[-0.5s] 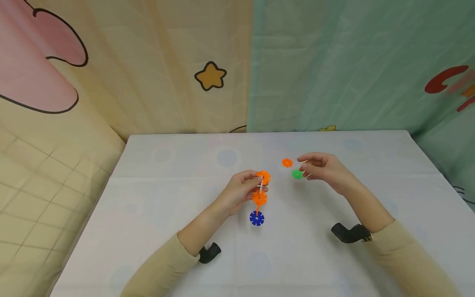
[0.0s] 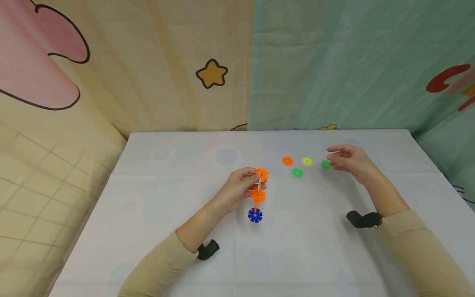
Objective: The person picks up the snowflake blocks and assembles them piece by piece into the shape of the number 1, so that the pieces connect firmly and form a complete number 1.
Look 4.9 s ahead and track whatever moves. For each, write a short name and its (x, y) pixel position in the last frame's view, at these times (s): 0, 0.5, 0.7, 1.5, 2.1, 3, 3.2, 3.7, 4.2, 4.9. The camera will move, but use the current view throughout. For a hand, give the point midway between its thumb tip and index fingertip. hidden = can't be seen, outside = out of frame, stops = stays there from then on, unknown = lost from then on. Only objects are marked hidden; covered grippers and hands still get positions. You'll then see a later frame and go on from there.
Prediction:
green snowflake block: (326, 165) (326, 165) (327, 165) (322, 163) (289, 167) (275, 169) (275, 169) (272, 173) (268, 172) (271, 174)
left hand: (261, 177) (261, 178) (263, 178) (265, 180) (266, 182) (268, 185) stops
right hand: (327, 154) (327, 162) (326, 164) (320, 161) (289, 166) (274, 168) (274, 167) (270, 173) stops

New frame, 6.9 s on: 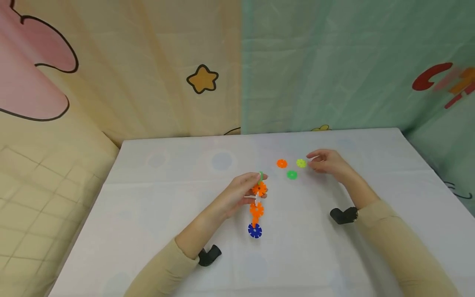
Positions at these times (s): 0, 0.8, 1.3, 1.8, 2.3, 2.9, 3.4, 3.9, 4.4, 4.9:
green snowflake block: (260, 178) (260, 180) (258, 177) (263, 177) (265, 181) (264, 183) (267, 187) (264, 185) stops
yellow snowflake block: (301, 163) (301, 161) (294, 159) (279, 162) (269, 169) (267, 172) (268, 177) (265, 176) stops
right hand: (308, 162) (301, 162) (293, 160) (278, 161) (269, 169) (267, 171) (269, 176) (267, 174) (267, 177) (266, 172)

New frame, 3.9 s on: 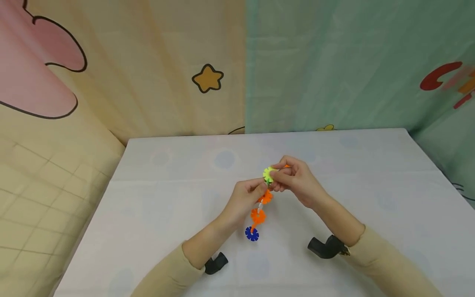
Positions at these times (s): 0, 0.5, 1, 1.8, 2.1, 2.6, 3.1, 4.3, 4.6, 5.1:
chain of blue, orange and white snowflake blocks: (258, 216) (256, 216) (259, 216) (256, 213) (257, 210) (255, 207) (252, 209) (253, 210) stops
green snowflake block: (268, 184) (267, 184) (265, 183) (262, 181) (260, 178) (259, 177) (255, 177) (256, 179) (260, 180) (260, 183)
yellow snowflake block: (269, 175) (269, 176) (268, 174) (264, 171) (262, 168) (259, 166) (256, 167) (257, 169) (263, 170) (262, 173)
green snowflake block: (296, 174) (296, 174) (296, 174) (296, 174) (296, 174) (296, 174) (296, 174) (286, 170) (281, 167) (272, 164)
left hand: (270, 182) (268, 186) (268, 183) (263, 175) (261, 170) (259, 170) (255, 170) (256, 172) (261, 173) (262, 175)
right hand: (271, 173) (270, 176) (270, 171) (265, 168) (265, 163) (292, 154) (299, 164) (285, 168) (279, 165) (272, 161)

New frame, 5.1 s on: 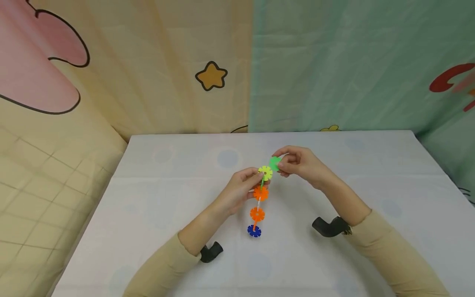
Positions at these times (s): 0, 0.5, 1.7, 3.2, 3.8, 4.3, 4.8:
chain of blue, orange and white snowflake blocks: (257, 214) (254, 217) (253, 224) (246, 229) (245, 225) (253, 227) (261, 230)
green snowflake block: (263, 183) (264, 188) (262, 192) (259, 197) (258, 194) (261, 193) (264, 196)
yellow snowflake block: (265, 173) (268, 177) (267, 182) (266, 188) stops
green snowflake block: (275, 164) (272, 164) (269, 170) (267, 176) stops
left hand: (265, 175) (267, 181) (267, 183) (264, 186) (263, 185) (265, 178) (267, 176)
right hand: (275, 162) (272, 162) (269, 170) (265, 175) stops

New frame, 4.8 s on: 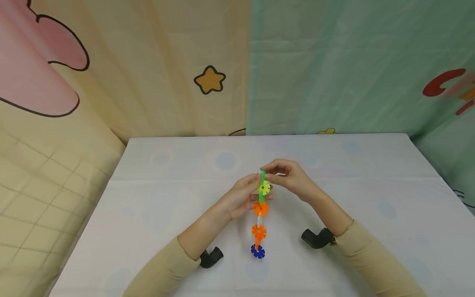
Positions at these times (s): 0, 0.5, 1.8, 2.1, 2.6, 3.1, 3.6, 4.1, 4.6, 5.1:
chain of blue, orange and white snowflake blocks: (259, 232) (259, 228) (254, 224) (255, 223) (254, 223) (253, 223) (256, 223) (257, 221) (253, 220) (253, 216)
green snowflake block: (261, 198) (259, 194) (255, 191) (256, 190) (255, 191) (255, 191) (256, 190) stops
yellow snowflake block: (264, 188) (261, 184) (258, 181) (258, 181) (257, 181) (257, 181) (259, 180) (260, 180) stops
green snowflake block: (263, 177) (261, 173) (258, 170) (259, 170) (257, 171) (257, 171) (258, 170) (260, 168) stops
orange snowflake block: hidden hidden (285, 165) (285, 165) (287, 165) (283, 160) (273, 157) (262, 155) stops
left hand: (265, 178) (262, 174) (260, 172) (260, 171) (258, 172) (258, 172) (259, 171) (261, 169) (259, 169) (264, 167)
right hand: (263, 175) (276, 163) (285, 166) (285, 166) (286, 164) (282, 158) (273, 155) (262, 153) stops

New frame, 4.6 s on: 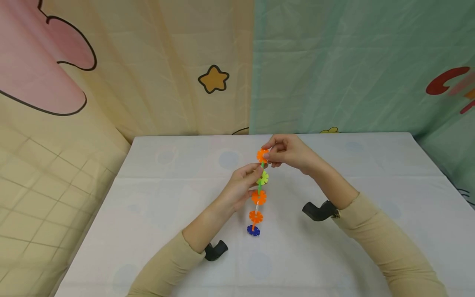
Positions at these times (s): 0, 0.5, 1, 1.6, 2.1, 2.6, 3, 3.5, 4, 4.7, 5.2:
chain of blue, orange and white snowflake blocks: (256, 217) (256, 213) (252, 213) (251, 215) (246, 212) (249, 212) (263, 214) (260, 213) (261, 202) (265, 199) (266, 201)
green snowflake block: (260, 187) (262, 185) (261, 186) (261, 187) (258, 184) (258, 182) (263, 183) (261, 183) (257, 172) (258, 170) (261, 172)
yellow snowflake block: (263, 177) (265, 175) (265, 178) (265, 178) (263, 175) (264, 173) (265, 174) (263, 173) (256, 162) (256, 160) (260, 163)
green snowflake block: (263, 166) (266, 164) (268, 167) (268, 167) (267, 163) (267, 163) (265, 163) (265, 163) (260, 158) (255, 151) (259, 154)
orange snowflake block: (263, 155) (265, 153) (268, 156) (268, 157) (270, 153) (269, 152) (265, 152) (265, 151) (255, 143) (253, 142) (258, 145)
left hand: (263, 167) (267, 165) (267, 171) (269, 171) (267, 164) (267, 161) (264, 159) (262, 156) (253, 147) (252, 147) (253, 151)
right hand: (263, 154) (264, 152) (267, 156) (268, 156) (271, 150) (270, 149) (266, 149) (267, 150) (266, 175) (264, 196) (267, 191)

